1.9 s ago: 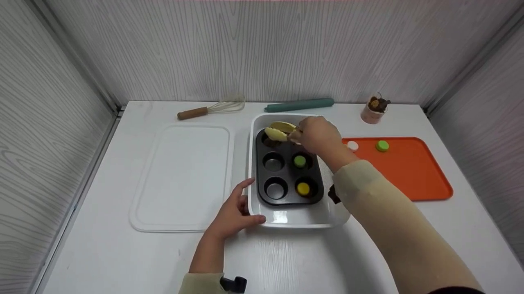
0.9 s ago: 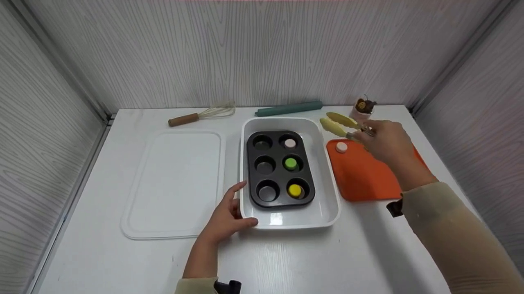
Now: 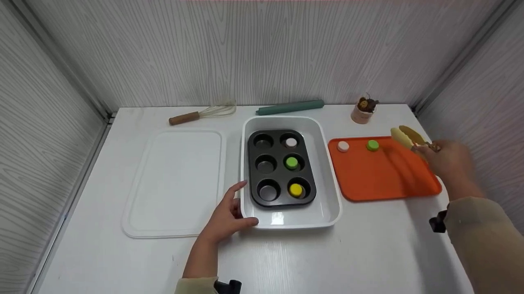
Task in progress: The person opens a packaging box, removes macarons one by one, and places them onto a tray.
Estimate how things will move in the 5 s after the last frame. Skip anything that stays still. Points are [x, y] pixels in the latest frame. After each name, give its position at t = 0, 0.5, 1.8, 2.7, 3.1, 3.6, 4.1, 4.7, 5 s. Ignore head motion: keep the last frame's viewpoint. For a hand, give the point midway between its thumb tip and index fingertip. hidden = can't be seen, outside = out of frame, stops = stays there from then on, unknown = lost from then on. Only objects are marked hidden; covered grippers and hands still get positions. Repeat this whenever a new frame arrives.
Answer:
yellow-tipped tongs: [417, 144] [416, 150] [417, 142] [374, 145] [356, 161] [339, 177] [332, 185] [330, 187] [328, 186]
pale pink macaron: [395, 130] [396, 137] [399, 142] stops
right hand: [416, 145] [416, 153] [416, 147] [379, 140] [358, 157] [342, 173] [333, 182] [330, 183] [328, 181]

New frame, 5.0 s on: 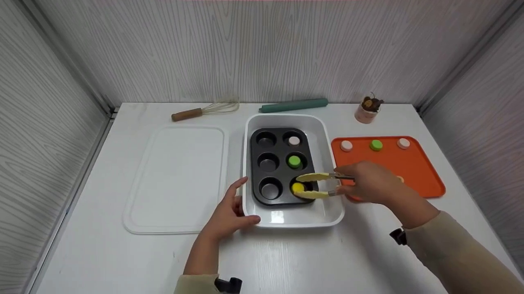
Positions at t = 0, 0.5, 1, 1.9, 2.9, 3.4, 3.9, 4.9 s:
yellow-tipped tongs: [331, 185] [327, 185] [326, 186] [351, 172] [395, 182] [394, 191] [391, 193] [372, 170]
yellow macaron: [297, 188] [297, 188] [297, 187] [314, 167] [360, 174] [361, 185] [358, 188] [357, 191]
right hand: [331, 180] [325, 180] [325, 182] [352, 170] [397, 180] [397, 191] [389, 193] [374, 165]

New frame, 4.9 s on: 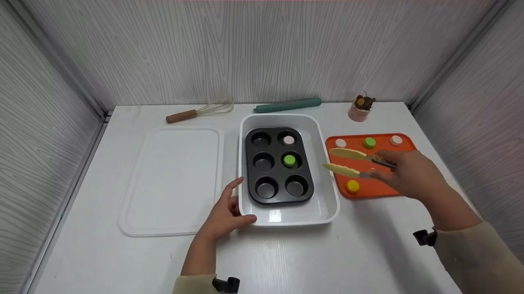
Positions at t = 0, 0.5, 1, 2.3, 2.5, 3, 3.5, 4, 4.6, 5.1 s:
yellow-tipped tongs: [366, 167] [336, 162] [321, 159] [313, 160] [311, 160] [309, 161] [311, 159] [327, 157] [379, 161] [410, 175]
green macaron: [289, 160] [289, 160] [289, 160] [289, 160] [289, 160] [288, 159] [288, 156] [299, 151] [345, 149] [377, 161]
right hand: [367, 162] [336, 157] [321, 155] [313, 157] [312, 159] [312, 158] [313, 157] [328, 152] [382, 159] [412, 173]

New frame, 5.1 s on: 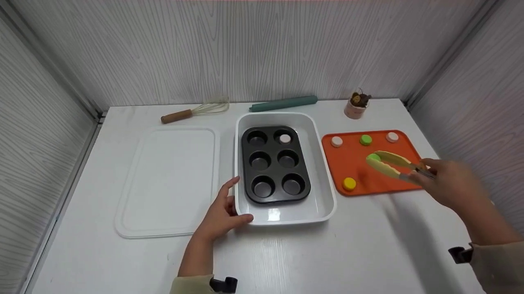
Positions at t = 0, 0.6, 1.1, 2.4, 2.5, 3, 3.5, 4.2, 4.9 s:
yellow-tipped tongs: [406, 171] [413, 185] [411, 187] [379, 158] [372, 154] [336, 140] [310, 141] [297, 141] [300, 140]
green macaron: [373, 158] [383, 175] [382, 178] stops
right hand: [408, 170] [413, 187] [413, 187] [381, 153] [375, 148] [339, 136] [312, 140] [300, 138] [302, 139]

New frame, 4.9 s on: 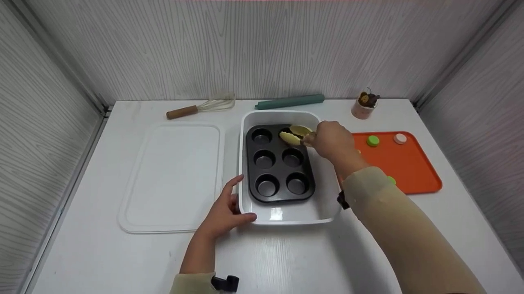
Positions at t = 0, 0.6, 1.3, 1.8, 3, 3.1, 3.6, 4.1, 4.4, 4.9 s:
yellow-tipped tongs: [305, 139] [299, 139] [308, 137] [325, 135] [443, 172] [450, 176] [450, 189] [449, 193] [453, 192] [442, 198]
pale pink macaron: hidden hidden [288, 130] [300, 126] [411, 151] [418, 155] [420, 172] [419, 178] stops
right hand: [308, 138] [303, 135] [313, 135] [327, 133] [450, 171] [455, 177] [455, 188] [455, 189] [456, 194] [447, 198]

